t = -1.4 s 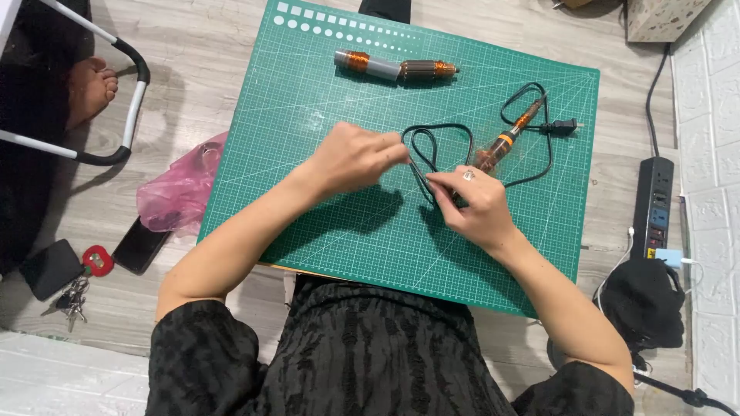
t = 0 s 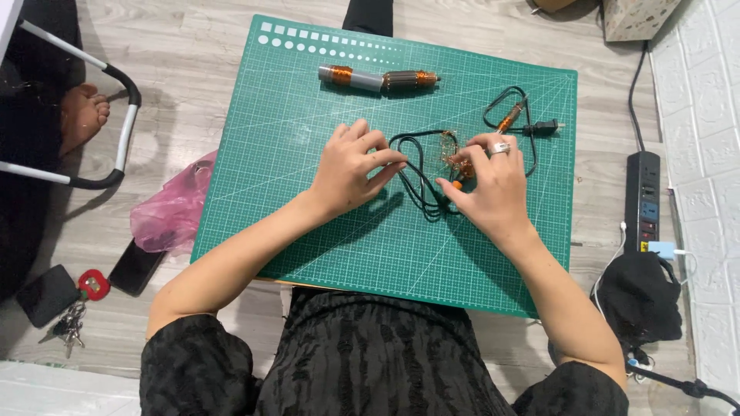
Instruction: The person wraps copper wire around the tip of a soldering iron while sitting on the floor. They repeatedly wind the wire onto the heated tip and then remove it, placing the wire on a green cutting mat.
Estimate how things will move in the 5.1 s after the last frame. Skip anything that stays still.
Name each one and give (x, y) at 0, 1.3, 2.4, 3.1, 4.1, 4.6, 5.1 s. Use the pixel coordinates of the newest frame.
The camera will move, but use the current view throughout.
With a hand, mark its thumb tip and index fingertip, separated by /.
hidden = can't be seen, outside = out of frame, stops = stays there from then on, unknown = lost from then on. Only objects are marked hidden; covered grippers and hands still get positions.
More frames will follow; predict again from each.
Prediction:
tangled copper wire bundle: (460, 162) (453, 154) (436, 170) (494, 151) (448, 162) (439, 174) (433, 174)
left hand: (402, 156)/(398, 160) (256, 97)/(244, 85) (406, 201)/(416, 212) (345, 108)/(331, 144) (414, 179)/(413, 181) (420, 186)/(418, 177) (419, 182)/(414, 173)
right hand: (443, 177)/(459, 160) (459, 168)/(457, 156) (440, 174)/(421, 176) (477, 158)/(499, 132) (447, 175)/(460, 156) (426, 182)/(448, 180) (424, 179)/(436, 172)

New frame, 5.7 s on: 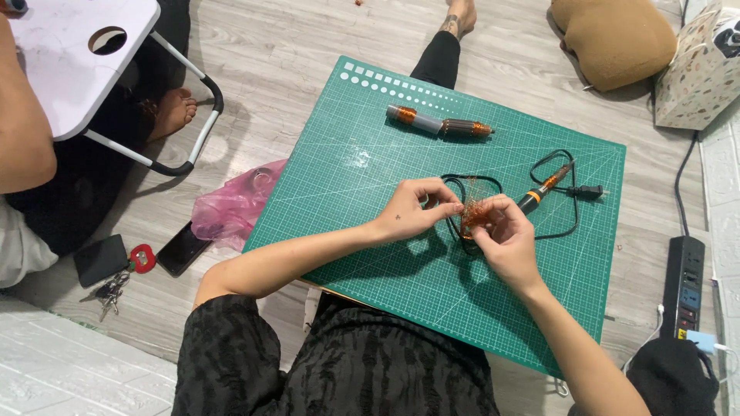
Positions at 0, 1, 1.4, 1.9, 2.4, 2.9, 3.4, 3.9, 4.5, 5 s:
right hand: (468, 227)/(479, 214) (479, 216)/(494, 196) (479, 214)/(487, 197) (464, 226)/(485, 201) (463, 222)/(488, 201) (466, 220)/(488, 202) (474, 210)/(478, 207) (483, 208)/(480, 210) (479, 213)/(474, 211) (484, 208)/(482, 207)

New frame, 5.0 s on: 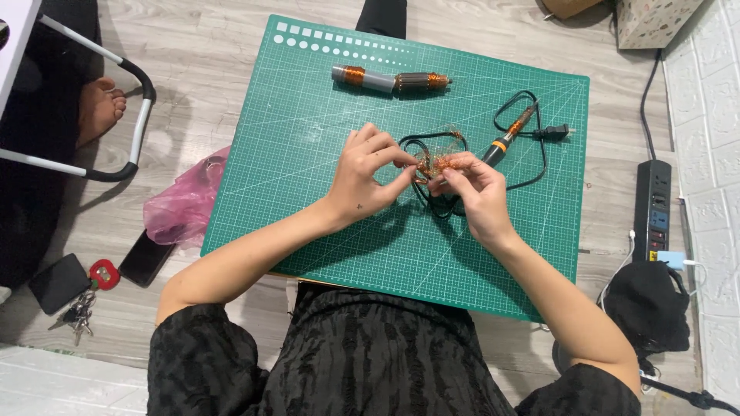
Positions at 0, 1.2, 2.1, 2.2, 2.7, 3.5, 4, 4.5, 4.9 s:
tangled copper wire bundle: (435, 166) (442, 157) (435, 165) (435, 166) (444, 153) (436, 162) (433, 164) (449, 157) (438, 177)
left hand: (416, 163)/(415, 166) (413, 151)/(420, 151) (418, 163)/(416, 162) (419, 163)/(418, 162) (416, 164)/(418, 162) (415, 166)/(417, 164) (422, 172)/(406, 156) (411, 152)/(412, 150) (415, 169)/(425, 164)
right hand: (446, 168)/(445, 167) (452, 166)/(450, 159) (439, 178)/(439, 171) (441, 175)/(441, 169) (458, 165)/(458, 160) (447, 171)/(446, 166) (446, 172)/(445, 166) (466, 161)/(460, 157) (454, 178)/(448, 172)

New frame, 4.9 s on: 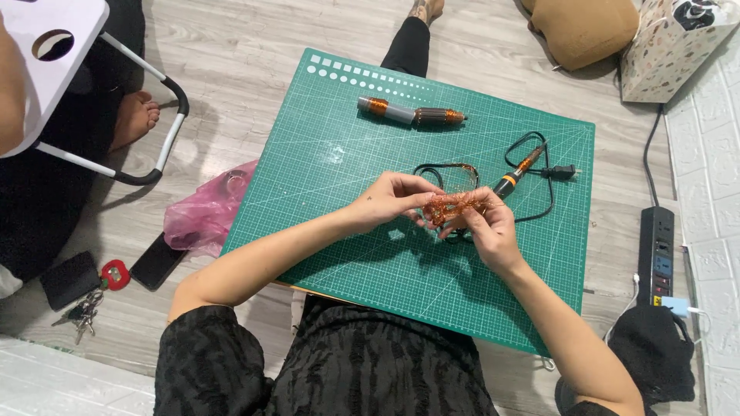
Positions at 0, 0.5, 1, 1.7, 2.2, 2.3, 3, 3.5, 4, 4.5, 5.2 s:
tangled copper wire bundle: (453, 206) (457, 211) (463, 202) (492, 186) (511, 174) (510, 174) (531, 169) (527, 171) (525, 171) (532, 172) (506, 179)
left hand: (432, 196)/(441, 193) (429, 205)/(441, 196) (412, 190)/(422, 191) (338, 93)/(332, 109) (270, 58)/(276, 37) (259, 58)/(261, 20) (234, 65)/(232, 16) (229, 47)/(231, 42) (230, 71)/(226, 56) (265, 97)/(262, 94) (334, 88)/(338, 87)
right hand: (469, 207)/(462, 202) (473, 212)/(465, 208) (475, 208)/(468, 203) (505, 190)/(500, 183) (524, 181)/(513, 170) (525, 182)/(513, 175) (549, 180)/(542, 176) (543, 177)/(534, 164) (542, 177)/(535, 180) (545, 176)/(539, 179) (520, 178)/(518, 175)

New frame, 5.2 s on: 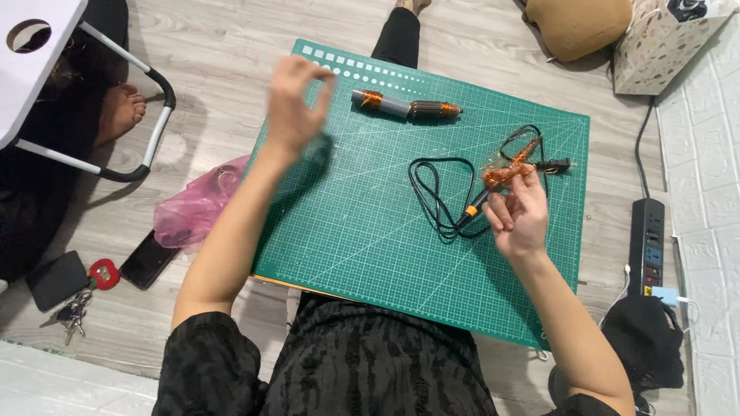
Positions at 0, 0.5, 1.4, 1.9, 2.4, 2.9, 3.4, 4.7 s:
tangled copper wire bundle: (504, 174) (465, 192) (479, 192) (465, 198) (480, 193) (487, 189) (472, 193) (470, 192)
left hand: (327, 79)/(331, 78) (429, 172)/(427, 174) (281, 107)/(273, 84) (432, 182)/(443, 176) (335, 102)/(343, 101) (271, 91)/(267, 88) (423, 187)/(447, 153) (387, 130)/(384, 127)
right hand: (518, 174)/(516, 171) (480, 195)/(473, 188) (487, 193)/(483, 186) (478, 200)/(469, 193) (490, 195)/(489, 188) (495, 192)/(493, 186) (485, 194)/(476, 188) (485, 199)/(476, 190)

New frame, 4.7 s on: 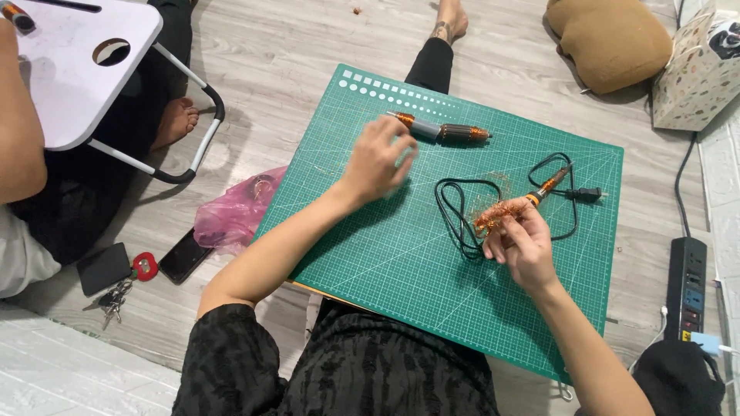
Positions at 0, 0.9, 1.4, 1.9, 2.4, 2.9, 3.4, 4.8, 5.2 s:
tangled copper wire bundle: (495, 214) (490, 214) (486, 215) (484, 216) (481, 212) (477, 209) (478, 219) (472, 236) (474, 232)
left hand: (415, 150)/(413, 148) (456, 226)/(459, 225) (458, 224)/(461, 222) (459, 222)/(462, 220) (457, 217)/(458, 216) (456, 211)/(458, 211) (456, 218)/(456, 219) (458, 214)/(460, 214) (456, 210)/(456, 214)
right hand: (509, 221)/(500, 211) (506, 218)/(503, 206) (501, 219)/(497, 207) (498, 219)/(495, 210) (491, 221)/(492, 205) (480, 227)/(503, 184) (473, 230)/(527, 175) (461, 235)/(470, 212) (464, 233)/(476, 212)

